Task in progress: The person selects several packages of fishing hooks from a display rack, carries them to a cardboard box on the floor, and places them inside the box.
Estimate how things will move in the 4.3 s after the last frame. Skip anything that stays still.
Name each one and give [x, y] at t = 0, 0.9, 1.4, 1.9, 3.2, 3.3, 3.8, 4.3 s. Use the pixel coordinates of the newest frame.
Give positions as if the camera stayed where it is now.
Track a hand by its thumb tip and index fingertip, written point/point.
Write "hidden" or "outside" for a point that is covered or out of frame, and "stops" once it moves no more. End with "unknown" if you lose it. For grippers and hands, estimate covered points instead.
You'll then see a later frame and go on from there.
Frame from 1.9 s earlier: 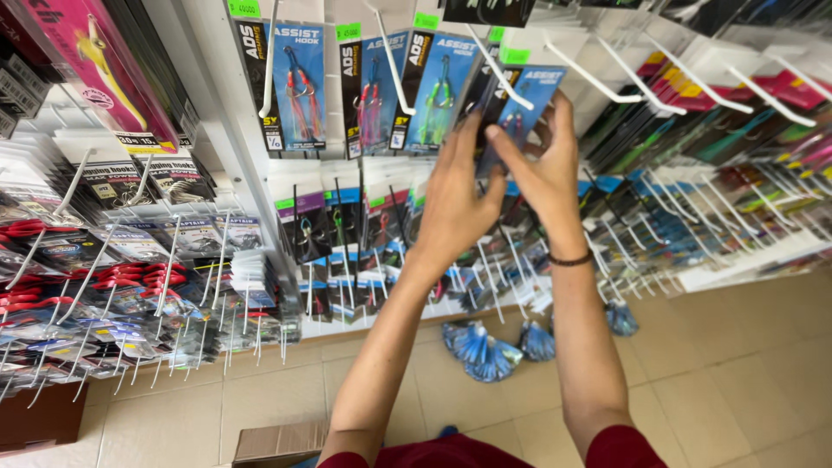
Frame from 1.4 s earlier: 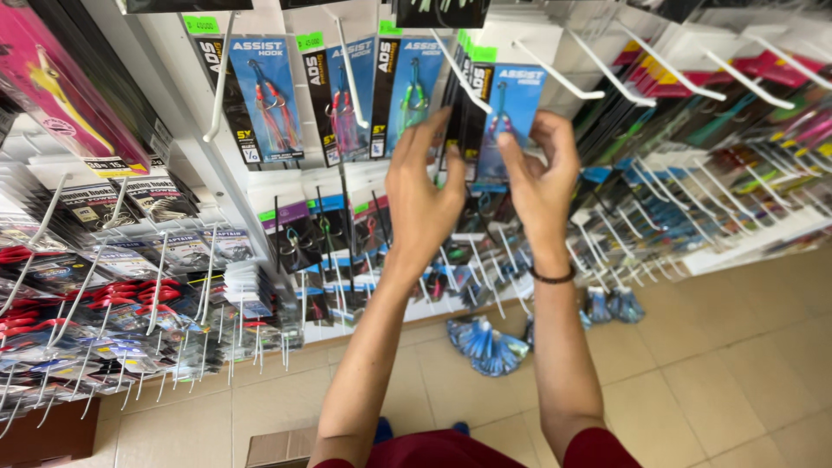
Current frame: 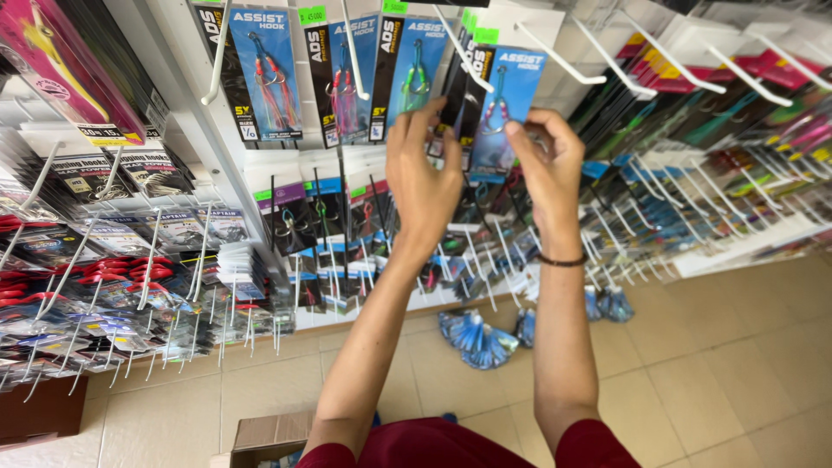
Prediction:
assist hook package with red-and-silver hooks: [504, 101] [512, 104] [512, 108] [511, 106] [515, 105] [515, 104] [521, 108] [521, 108]
left hand: [454, 134]/[450, 108] [463, 138]/[455, 139] [463, 141]/[466, 141] [448, 126]/[446, 104] [459, 114]/[459, 119] [457, 114]/[460, 119] [450, 110]/[447, 97] [458, 110]/[446, 104]
right hand: [506, 126]/[515, 115] [521, 124]/[529, 117] [524, 124]/[530, 115] [522, 130]/[530, 108] [516, 137]/[514, 112] [516, 136]/[513, 114] [523, 137]/[526, 121] [522, 137]/[520, 113]

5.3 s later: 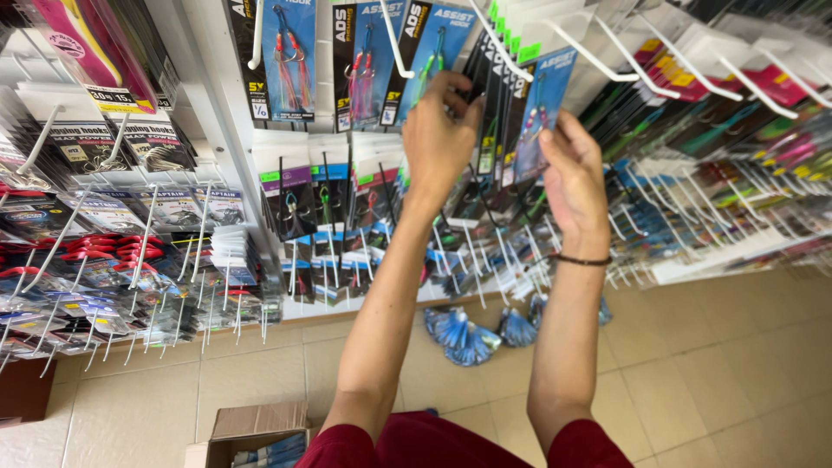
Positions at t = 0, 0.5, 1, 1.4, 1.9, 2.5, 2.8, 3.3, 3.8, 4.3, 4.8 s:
assist hook package with red-and-silver hooks: [539, 104] [538, 108] [542, 121] [562, 134] [583, 155] [625, 173] [667, 175] [712, 201] [601, 252] [478, 278] [473, 318]
assist hook package with pink hooks: hidden hidden [526, 123] [539, 141] [553, 161] [601, 170] [645, 179] [678, 190] [566, 250] [533, 282] [505, 310]
assist hook package with blue hooks: hidden hidden [516, 119] [526, 134] [541, 154] [584, 169] [625, 177] [658, 191] [551, 246] hidden hidden
assist hook package with green hooks: hidden hidden [501, 116] [514, 130] [529, 150] [567, 167] [606, 175] [639, 189] [537, 242] hidden hidden
assist hook package with green hooks: hidden hidden [486, 115] [500, 126] [517, 145] [549, 158] [584, 169] [616, 177] [525, 234] hidden hidden
left hand: [483, 101]/[468, 87] [486, 103]/[487, 103] [495, 91]/[498, 104] [506, 82]/[520, 65] [530, 100]/[546, 38] [559, 102]/[570, 43] [588, 97]/[600, 45] [624, 110]/[596, 59] [533, 259]/[536, 184] [468, 272]/[448, 268] [451, 327]/[445, 323]
right hand: [541, 135]/[541, 106] [534, 134]/[540, 111] [537, 154]/[540, 126] [557, 173]/[560, 142] [582, 196]/[587, 158] [625, 217]/[620, 172] [647, 222]/[633, 186] [670, 246]/[666, 209] [607, 284]/[615, 242] [501, 303]/[504, 266] [484, 344]/[484, 304]

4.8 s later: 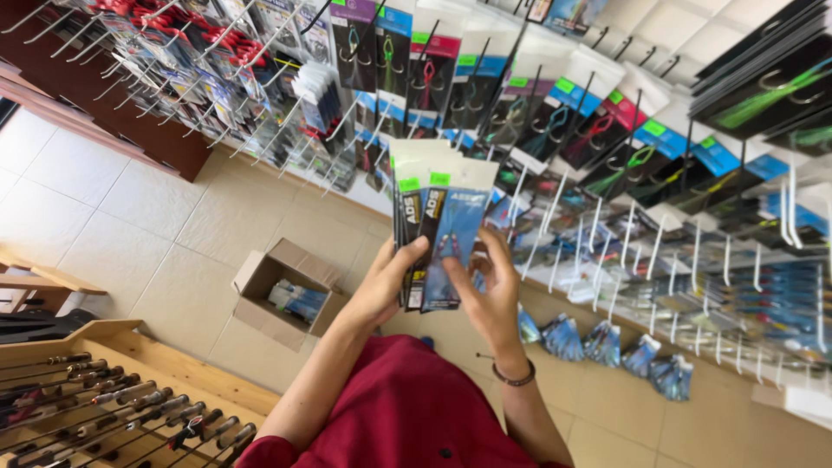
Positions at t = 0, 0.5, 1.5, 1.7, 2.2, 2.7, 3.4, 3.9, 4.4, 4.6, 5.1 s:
assist hook package with red-and-silver hooks: [452, 237] [500, 259] [567, 287] [571, 284] [547, 286] [547, 285] [449, 312] [382, 285] [331, 228] [310, 215] [288, 213]
assist hook package with pink hooks: [478, 236] [451, 253] [535, 283] [541, 288] [521, 292] hidden hidden hidden hidden hidden hidden
left hand: [427, 233]/[431, 232] [468, 268]/[466, 258] [525, 282]/[516, 279] [503, 270]/[491, 271] [507, 281]/[497, 297] [524, 306]/[511, 296] [450, 309]/[438, 291] [396, 247]/[392, 243] [320, 199]/[302, 168] [278, 191]/[248, 121] [262, 196]/[244, 132]
right hand: [443, 260]/[467, 226] [504, 283]/[521, 255] [558, 302]/[563, 284] [557, 301]/[558, 285] [542, 303]/[542, 288] [534, 302]/[536, 283] [450, 323]/[471, 281] [384, 296]/[398, 263] [367, 251]/[354, 252] [339, 251]/[333, 243] [315, 227]/[312, 227]

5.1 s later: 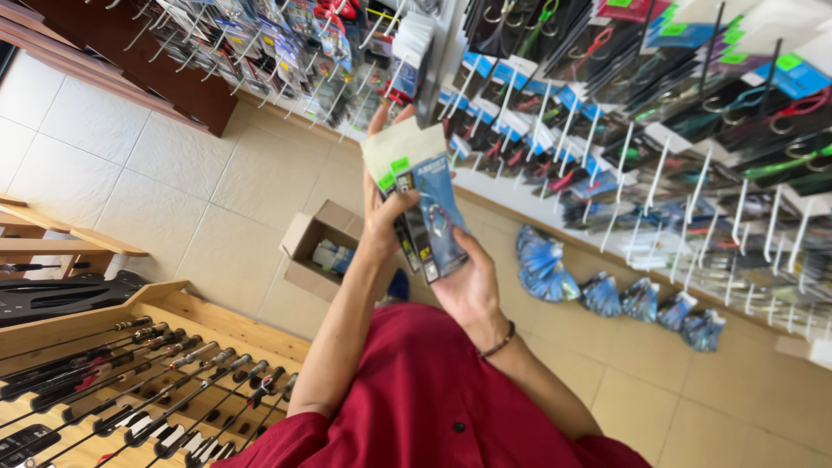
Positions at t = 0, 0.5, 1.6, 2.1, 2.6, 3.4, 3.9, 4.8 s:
assist hook package with red-and-silver hooks: [433, 205] [429, 207] [358, 241] [336, 281] [335, 291] [337, 261] [329, 259] [330, 257]
left hand: [422, 194]/[392, 114] [423, 196]/[433, 161] [354, 226]/[339, 224] [325, 276]/[312, 265] [325, 287]/[326, 291] [332, 272]/[334, 273] [326, 276]/[326, 274] [328, 270]/[321, 268]
right hand: [453, 218]/[442, 216] [442, 227]/[438, 219] [399, 247]/[390, 230] [366, 288]/[361, 275] [350, 306]/[354, 291] [337, 265]/[332, 259] [325, 263]/[322, 258] [327, 257]/[323, 252]

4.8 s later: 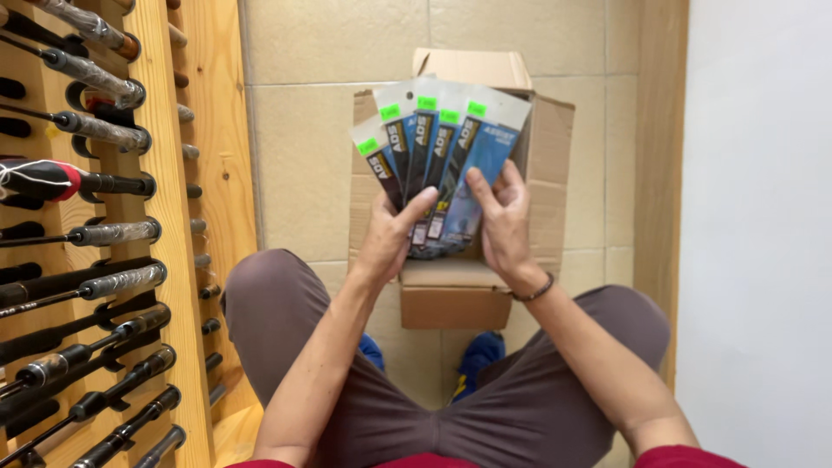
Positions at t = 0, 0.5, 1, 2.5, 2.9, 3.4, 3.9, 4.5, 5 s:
assist hook package with red-and-silver hooks: [476, 175] [459, 167] [480, 154] hidden hidden hidden hidden hidden hidden
assist hook package with pink hooks: [445, 169] [425, 167] [397, 154] [415, 208] [423, 190] [441, 195] [432, 201] hidden hidden
assist hook package with blue hooks: [424, 159] [405, 157] [362, 143] [383, 199] [384, 187] [385, 202] [393, 206] [416, 187] [444, 188]
assist hook package with green hooks: [400, 153] [382, 155] [337, 139] [362, 194] [360, 184] [349, 193] [356, 197] [370, 190] [370, 205]
assist hook package with green hooks: [381, 172] [364, 173] [321, 165] [345, 211] [343, 201] [330, 215] [336, 218] [342, 211] [337, 219]
left hand: [439, 185]/[433, 165] [422, 193]/[415, 178] [385, 177]/[373, 162] [399, 226]/[385, 209] [387, 209]/[382, 197] [370, 221]/[363, 209] [376, 223]/[370, 212] [368, 211]/[375, 205] [359, 220]/[367, 217]
right hand: [471, 167]/[479, 151] [450, 168]/[460, 151] [486, 154]/[487, 144] [448, 150]/[436, 165] [429, 183]/[428, 168] [456, 182]/[458, 171] [440, 185]/[446, 165] [425, 183]/[426, 175] [458, 175]/[459, 162]

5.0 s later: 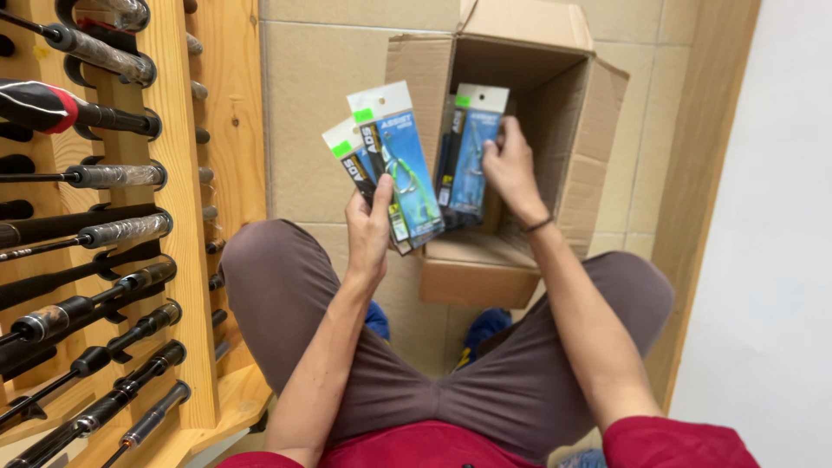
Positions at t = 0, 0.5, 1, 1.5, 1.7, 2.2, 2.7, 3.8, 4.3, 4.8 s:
assist hook package with blue hooks: [472, 152] [459, 162] hidden hidden hidden hidden hidden hidden hidden hidden
assist hook package with green hooks: [398, 162] [409, 169] [443, 149] [475, 149] [464, 167] [467, 167] hidden hidden hidden hidden
assist hook package with green hooks: [360, 175] [368, 177] [395, 166] [402, 175] [405, 178] [422, 174] [476, 137] [454, 155] stops
left hand: [385, 178]/[393, 176] [397, 179]/[402, 179] [409, 168]/[411, 181] [404, 170]/[404, 186] [408, 170]/[407, 182] [407, 171]/[420, 175] [409, 169]/[423, 167] [413, 180]/[425, 181] [431, 278]/[441, 283] outside
right hand: [490, 139]/[492, 125] [466, 153]/[476, 128] [457, 148]/[457, 138] [495, 141]/[496, 123] [477, 157]/[478, 141] [472, 149]/[468, 144] [483, 143]/[483, 137] [513, 144]/[514, 137] [538, 211]/[546, 237] outside

